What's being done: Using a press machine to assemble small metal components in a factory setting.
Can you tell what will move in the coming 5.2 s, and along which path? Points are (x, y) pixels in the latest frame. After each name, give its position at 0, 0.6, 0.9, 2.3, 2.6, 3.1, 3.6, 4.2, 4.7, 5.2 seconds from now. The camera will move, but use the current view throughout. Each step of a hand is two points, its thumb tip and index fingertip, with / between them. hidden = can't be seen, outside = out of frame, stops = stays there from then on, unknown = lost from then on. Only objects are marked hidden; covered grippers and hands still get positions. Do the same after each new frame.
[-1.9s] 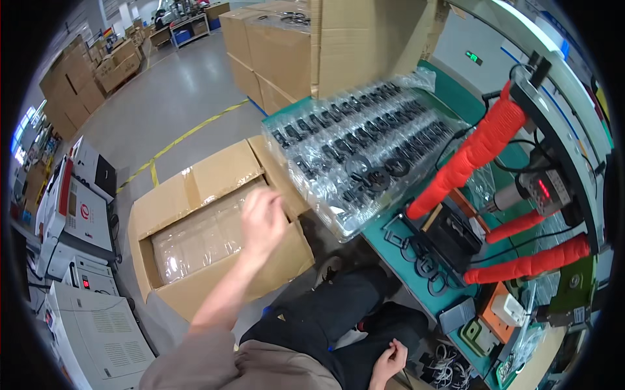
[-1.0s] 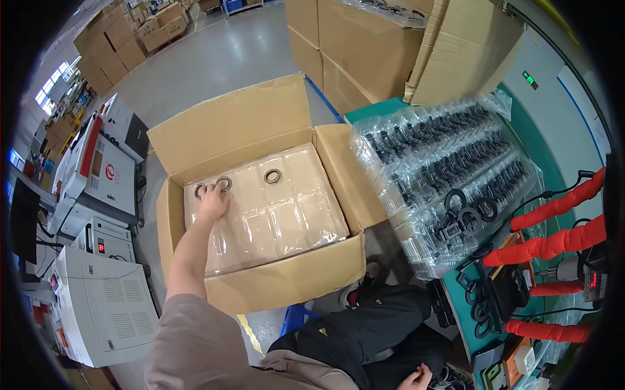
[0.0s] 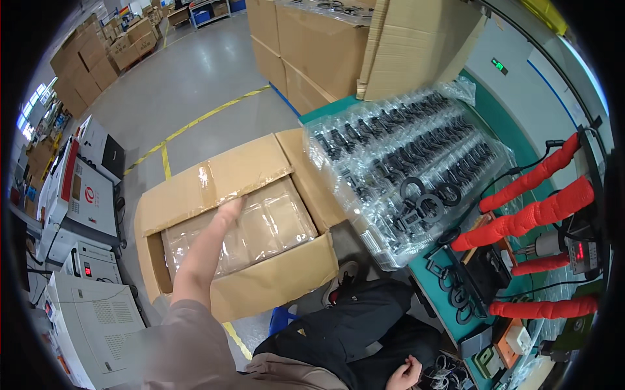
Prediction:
black ring: hidden (261, 236) (268, 235) (389, 366) (405, 368) (409, 362) (436, 356) (448, 357) (443, 362) (432, 371)
black ring: (212, 219) (263, 247) (285, 243) stops
black ring: (248, 201) (255, 223) (258, 223) hidden hidden hidden hidden (299, 227) stops
black hinge bracket: hidden hidden hidden hidden hidden (433, 170) (442, 242) (433, 350) (427, 356) (419, 364)
left hand: (241, 197)/(238, 186) (259, 241)/(258, 234) (267, 239)/(268, 229) (447, 172)/(439, 158) (444, 172)/(436, 157) (437, 154)/(432, 155) (452, 265)/(457, 259) (427, 348)/(439, 345) (420, 354)/(432, 350) (408, 368)/(419, 364)
right hand: (407, 365)/(411, 357) (404, 364)/(407, 357) (404, 365)/(406, 357) (402, 359)/(401, 350) (415, 364)/(417, 354) (416, 361)/(417, 349) (448, 357)/(447, 340) (453, 361)/(458, 343) (439, 367)/(452, 351) (431, 381)/(453, 362)

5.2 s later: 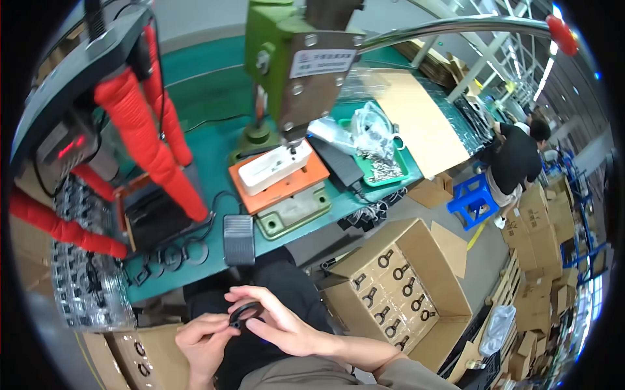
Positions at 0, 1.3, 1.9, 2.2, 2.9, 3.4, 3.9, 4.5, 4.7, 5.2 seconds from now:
black ring: (245, 313) (239, 302) (228, 304) (222, 305) (208, 305) (199, 305) (148, 199) (150, 198) (151, 198) (149, 190)
black hinge bracket: (232, 323) (233, 315) hidden hidden hidden (190, 315) (136, 210) (133, 208) stops
small metal pin: hidden (254, 315) (227, 314) (221, 313) (209, 311) (200, 309) (144, 202) hidden hidden hidden
left hand: (236, 333)/(226, 327) (238, 320)/(228, 315) (235, 326)/(226, 320) (232, 328)/(226, 319) (235, 336)/(227, 325) (201, 321)/(192, 312) (138, 210)/(139, 200) (139, 214)/(142, 205) (141, 217)/(143, 208) (168, 240)/(165, 230)
right hand: (250, 324)/(235, 293) (266, 315)/(255, 312) (245, 322)/(228, 316) (242, 326)/(220, 320) (243, 330)/(224, 319) (219, 304)/(200, 288) (163, 193)/(143, 181) (174, 197)/(161, 181) (181, 199)/(167, 180) (222, 276)/(200, 268)

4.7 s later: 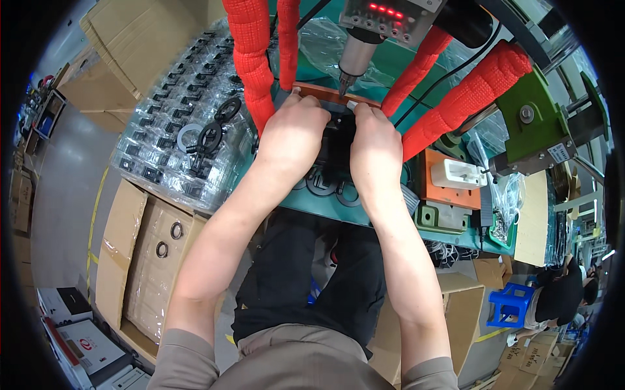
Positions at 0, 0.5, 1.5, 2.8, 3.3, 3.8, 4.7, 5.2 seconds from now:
black ring: (162, 250) (162, 250) (162, 250) (162, 250) (162, 250) (162, 250) (162, 252) (232, 270)
black fixture block: (335, 141) (333, 135) (334, 125) stops
left hand: (315, 126)/(321, 120) (326, 165)/(330, 155) (323, 147)/(326, 139) (321, 147)/(324, 139) (319, 181)/(326, 174) (319, 242)/(326, 236) (169, 256)/(161, 248) (237, 284)/(237, 277)
right hand: (369, 141)/(362, 116) (366, 232)/(360, 213) (396, 241)/(404, 220) (395, 238)/(408, 206) (395, 238)/(407, 201) (388, 280)/(397, 258) (365, 283)/(368, 261) (316, 295)/(310, 280)

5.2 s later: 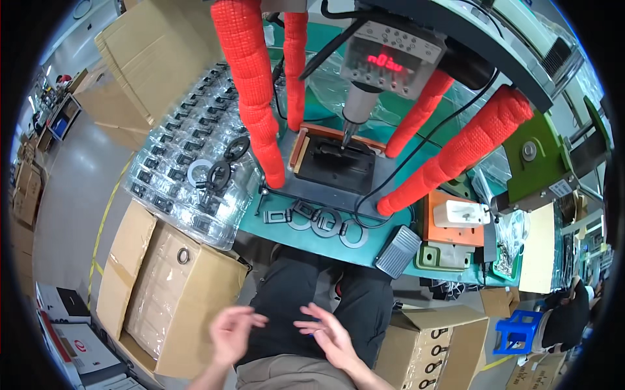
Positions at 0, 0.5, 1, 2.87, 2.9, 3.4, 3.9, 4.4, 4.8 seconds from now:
black ring: (231, 297) (364, 318) (369, 314) (365, 312) (363, 311) (375, 306) (380, 311) (382, 313) (392, 327)
black hinge bracket: hidden hidden hidden hidden hidden (333, 310) (350, 311) (347, 312) (367, 324)
left hand: (240, 314)/(240, 308) (316, 227)/(330, 207) (328, 197)/(336, 184) (178, 213)/(171, 201) (197, 238)/(190, 221) (335, 314)/(339, 305) (339, 311)/(345, 306) (345, 329)/(350, 324) (355, 332)/(360, 326)
right hand: (316, 329)/(312, 314) (366, 318)/(360, 312) (373, 314)/(368, 309) (373, 307)/(369, 293) (373, 307)/(368, 291) (374, 308)/(375, 281) (384, 315)/(382, 285) (388, 314)/(384, 289) (497, 280)/(502, 269)

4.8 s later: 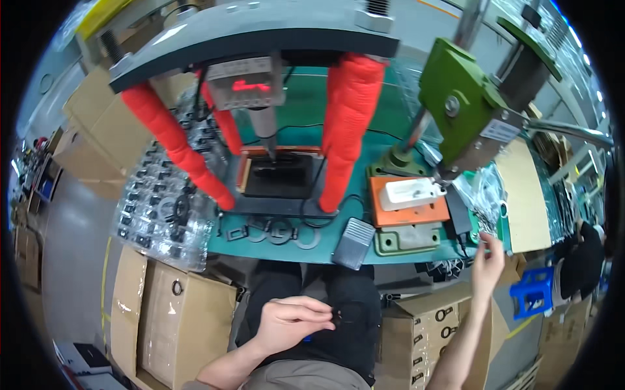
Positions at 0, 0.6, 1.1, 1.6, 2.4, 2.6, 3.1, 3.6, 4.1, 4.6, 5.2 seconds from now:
black ring: (353, 316) (338, 312) (318, 302) (330, 298) (326, 307) (325, 308) (318, 305) (322, 307) (315, 303) (321, 306) (332, 317)
black hinge bracket: (335, 317) (320, 316) (303, 308) (315, 306) (312, 313) (310, 315) (309, 315) (313, 317) (310, 314) (311, 318) (310, 322)
small metal pin: hidden hidden hidden hidden (359, 314) (356, 310) (333, 317) (333, 318) hidden hidden hidden
left hand: (326, 326)/(328, 320) (314, 327)/(315, 322) (302, 321)/(300, 313) (308, 316)/(307, 307) (307, 324)/(308, 317) (307, 323)/(306, 316) (304, 323)/(304, 316) (307, 324)/(306, 318) (305, 325)/(303, 321) (306, 325)/(302, 323) (307, 331)/(305, 323)
right hand: (480, 246)/(483, 234) (480, 233)/(480, 232) (484, 226)/(484, 224) (381, 298)/(375, 311) (359, 318)/(354, 309) (355, 315)/(357, 310) (339, 321)/(338, 309) (335, 323)/(332, 315) (334, 318)/(334, 311) (323, 323)/(317, 317) (320, 328)/(313, 315)

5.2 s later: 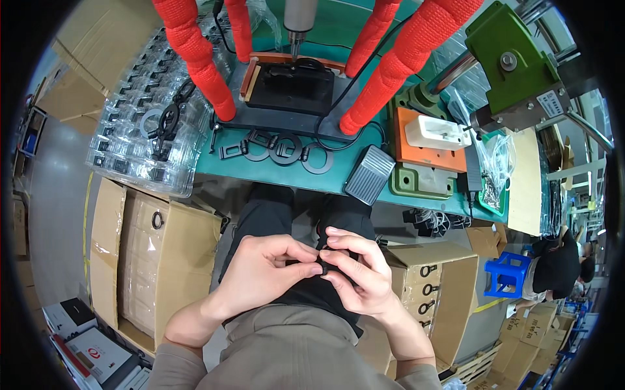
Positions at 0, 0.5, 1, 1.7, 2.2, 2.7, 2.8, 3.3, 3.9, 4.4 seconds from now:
black ring: (310, 67) (310, 67) (310, 67) (314, 81) (322, 76) (307, 81) (287, 100) (159, 97) stops
black ring: (343, 259) (349, 269) (360, 263) (361, 264) (356, 260) (348, 251) (343, 251) (349, 250) (309, 134) (299, 101)
black hinge bracket: (281, 71) (281, 71) (281, 71) (290, 81) (299, 76) (280, 87) (256, 89) (142, 116) stops
black hinge bracket: (318, 263) (335, 270) (336, 260) (340, 260) (337, 257) (329, 248) (324, 249) (325, 247) (282, 136) (280, 127)
black fixture block: (291, 87) (291, 87) (291, 87) (301, 103) (309, 100) (290, 124) stops
left hand: (313, 274)/(313, 265) (322, 278)/(327, 268) (268, 77)/(272, 65) (281, 90)/(283, 76) (289, 81)/(288, 66) (272, 107)/(270, 82) (263, 117)/(260, 93) (129, 131)/(128, 125) (279, 152)/(283, 131) (273, 112)/(280, 101)
right hand: (328, 271)/(323, 255) (329, 282)/(334, 265) (340, 271)/(350, 252) (344, 271)/(352, 253) (342, 266)/(346, 250) (337, 257)/(341, 240) (329, 261)/(335, 242) (333, 261)/(341, 239) (305, 158)/(306, 135) (310, 116)/(302, 100)

